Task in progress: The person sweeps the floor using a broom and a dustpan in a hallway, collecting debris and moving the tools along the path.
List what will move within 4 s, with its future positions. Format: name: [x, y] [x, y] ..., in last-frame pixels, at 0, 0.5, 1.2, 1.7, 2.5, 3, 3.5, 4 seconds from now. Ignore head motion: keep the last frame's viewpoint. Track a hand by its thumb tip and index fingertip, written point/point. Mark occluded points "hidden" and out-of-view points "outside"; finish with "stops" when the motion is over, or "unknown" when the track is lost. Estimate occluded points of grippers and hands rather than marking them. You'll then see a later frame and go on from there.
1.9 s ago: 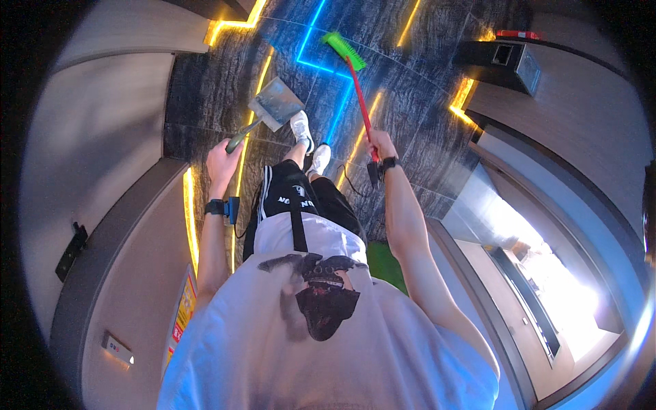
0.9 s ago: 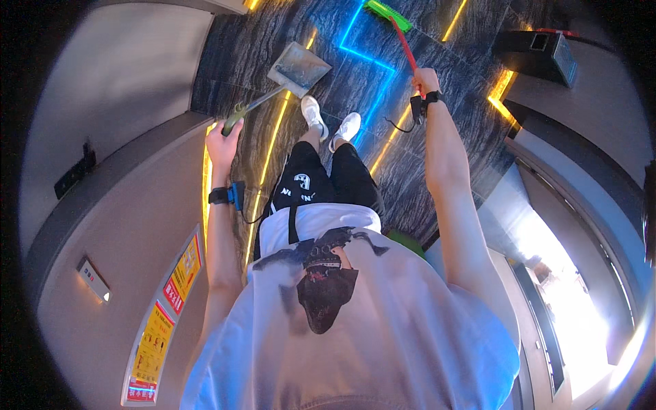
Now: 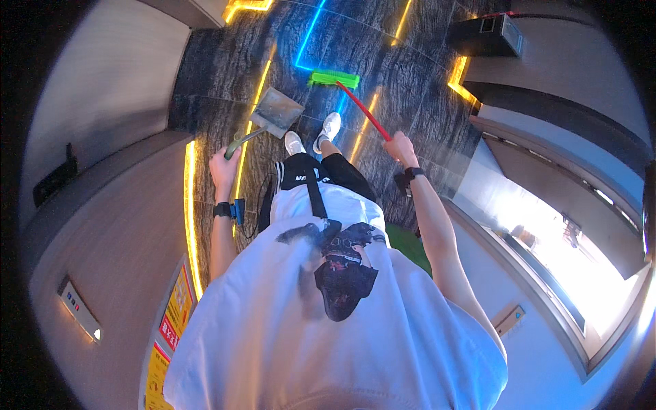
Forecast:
green broom with red handle: [343, 88] [302, 94] [353, 108] [312, 108] [392, 118] [409, 56] [407, 27] [396, 45]
gray long-handled dustpan: [275, 113] [256, 126] [264, 121] [283, 122] [342, 96] [370, 51] [365, 22] [358, 28]
left hand: [242, 146]/[234, 150] [231, 165]/[225, 172] [232, 160]/[225, 163] [239, 175]/[231, 175] [281, 125]/[269, 124] [315, 66]/[305, 65] [329, 39]/[319, 42] [320, 35]/[308, 36]
right hand: [385, 140]/[397, 142] [348, 126]/[354, 133] [387, 154]/[391, 154] [361, 144]/[362, 146] [429, 159]/[432, 160] [429, 111]/[433, 114] [410, 72]/[409, 78] [408, 108]/[405, 116]

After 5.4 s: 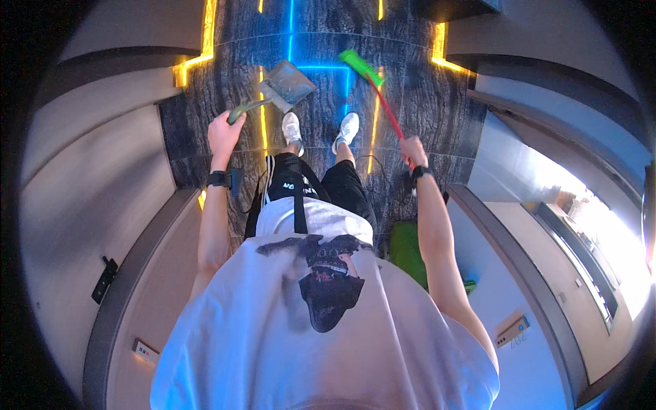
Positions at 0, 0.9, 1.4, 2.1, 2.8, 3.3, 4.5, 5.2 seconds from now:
green broom with red handle: [371, 82] [437, 52] [409, 99] [425, 90] [383, 156] [396, 175] [378, 105] [350, 158]
gray long-handled dustpan: [285, 87] [353, 81] [360, 87] [322, 115] [277, 183] [290, 190] [287, 187] [282, 196]
left hand: [248, 111]/[239, 112] [306, 108]/[290, 113] [315, 106]/[301, 108] [282, 146]/[272, 149] [255, 208]/[247, 208] [256, 220]/[247, 221] [263, 231]/[256, 232] [263, 223]/[256, 225]
right hand: [406, 139]/[405, 149] [449, 98]/[447, 104] [438, 153]/[438, 162] [440, 134]/[441, 138] [405, 212]/[401, 217] [402, 211]/[399, 215] [387, 157]/[389, 162] [390, 211]/[393, 215]

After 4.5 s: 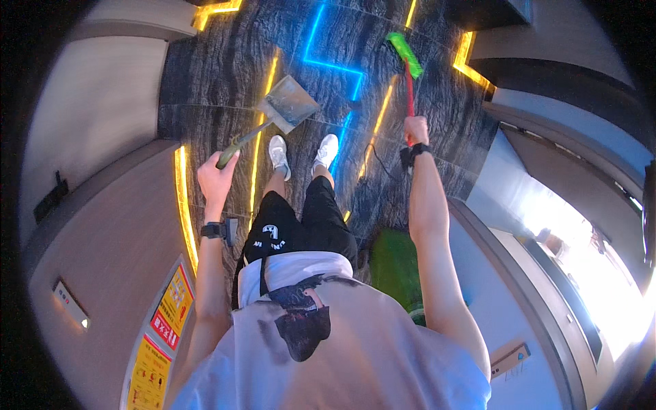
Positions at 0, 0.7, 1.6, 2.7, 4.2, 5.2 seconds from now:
green broom with red handle: [408, 68] [365, 114] [359, 86] [321, 102] [350, 126] [313, 121]
gray long-handled dustpan: [288, 105] [277, 114] [278, 105] [265, 128] [286, 112] [279, 109]
left hand: [237, 153]/[227, 156] [241, 146]/[231, 150] [223, 141]/[214, 146] [211, 164]/[202, 169] [269, 125]/[262, 121] [263, 107]/[254, 102]
right hand: [405, 127]/[407, 134] [399, 187]/[400, 195] [393, 153]/[395, 159] [384, 141]/[387, 137] [371, 202]/[367, 212] [337, 203]/[335, 210]

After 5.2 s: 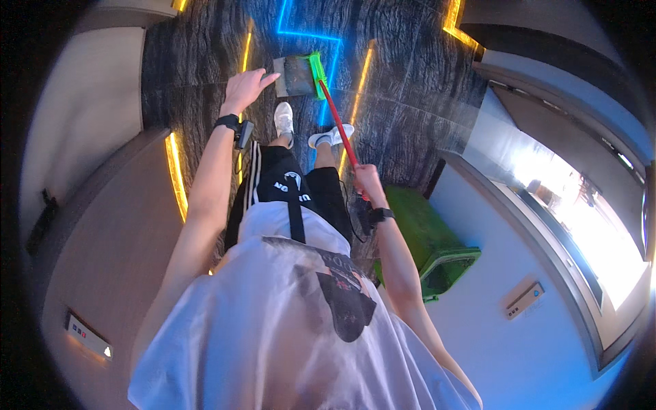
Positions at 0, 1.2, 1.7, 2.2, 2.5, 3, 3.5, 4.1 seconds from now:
green broom with red handle: [323, 87] [328, 90] [331, 88] [349, 94] [391, 127] [427, 141] [463, 112] [506, 86]
gray long-handled dustpan: [293, 77] [280, 84] [276, 85] [290, 84] [303, 91] [353, 81] [420, 69] [463, 50]
left hand: [279, 76]/[263, 74] [259, 91]/[248, 86] [256, 93]/[243, 90] [258, 91]/[242, 92] [264, 97]/[245, 105] [303, 89]/[279, 93] [383, 54]/[363, 68] [432, 39]/[409, 45]
right hand: [359, 165]/[356, 172] [373, 168]/[368, 176] [360, 160]/[361, 173] [384, 176]/[382, 187] [398, 196]/[396, 206] [424, 196]/[422, 203] [463, 169]/[461, 178] [503, 123]/[502, 126]

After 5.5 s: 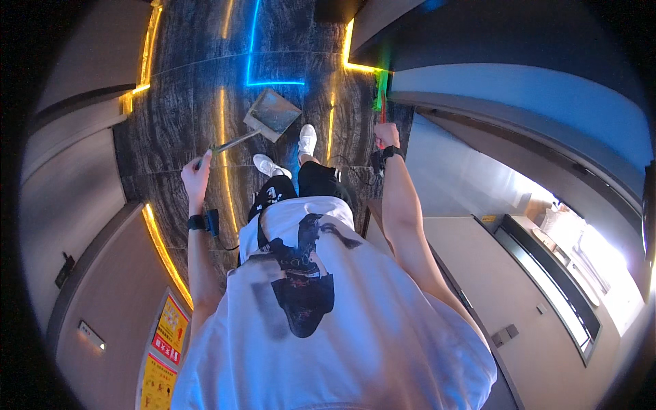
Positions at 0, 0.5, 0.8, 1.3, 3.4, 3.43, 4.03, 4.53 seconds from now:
green broom with red handle: [381, 95] [370, 100] [375, 101] [323, 102] [319, 161] [320, 161] [365, 106] [350, 140]
gray long-handled dustpan: [272, 116] [262, 130] [251, 129] [228, 152] [230, 171] [231, 172] [270, 169] [293, 163]
left hand: [210, 150]/[210, 164] [213, 161]/[210, 175] [207, 170]/[205, 184] [193, 188]/[193, 200] [206, 192]/[202, 197] [206, 193]/[202, 198] [230, 195]/[224, 203] [255, 184]/[244, 194]
right hand: [381, 128]/[383, 130] [382, 142]/[382, 149] [367, 132]/[364, 138] [324, 142]/[329, 144] [361, 219]/[359, 225] [361, 217]/[359, 225] [378, 152]/[375, 158] [373, 201]/[373, 207]

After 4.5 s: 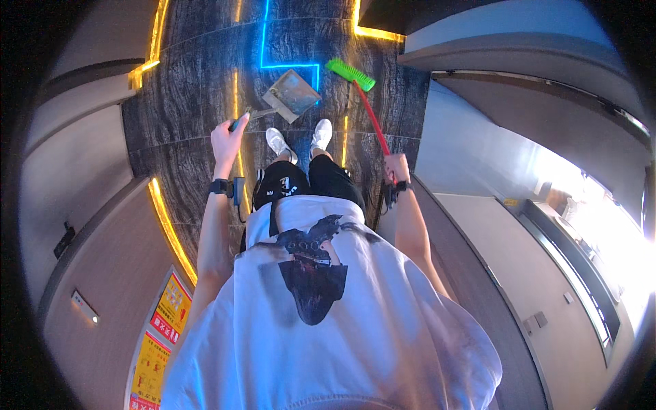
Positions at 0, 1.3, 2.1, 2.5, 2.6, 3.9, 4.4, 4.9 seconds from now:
green broom with red handle: [358, 88] [375, 99] [424, 107] [380, 109] [376, 109] [361, 105] [346, 64] [336, 113]
gray long-handled dustpan: [290, 96] [295, 103] [292, 114] [289, 114] [288, 113] [263, 116] [253, 115] [254, 121]
left hand: [247, 117]/[235, 132] [256, 120]/[242, 133] [254, 131]/[242, 142] [253, 134]/[242, 146] [250, 134]/[241, 144] [229, 134]/[221, 146] [219, 144]/[214, 155] [214, 148]/[207, 158]
right hand: [386, 156]/[386, 162] [403, 166]/[401, 171] [421, 145]/[420, 149] [389, 162]/[390, 169] [395, 165]/[393, 171] [383, 159]/[378, 163] [369, 107]/[369, 117] [394, 166]/[400, 167]

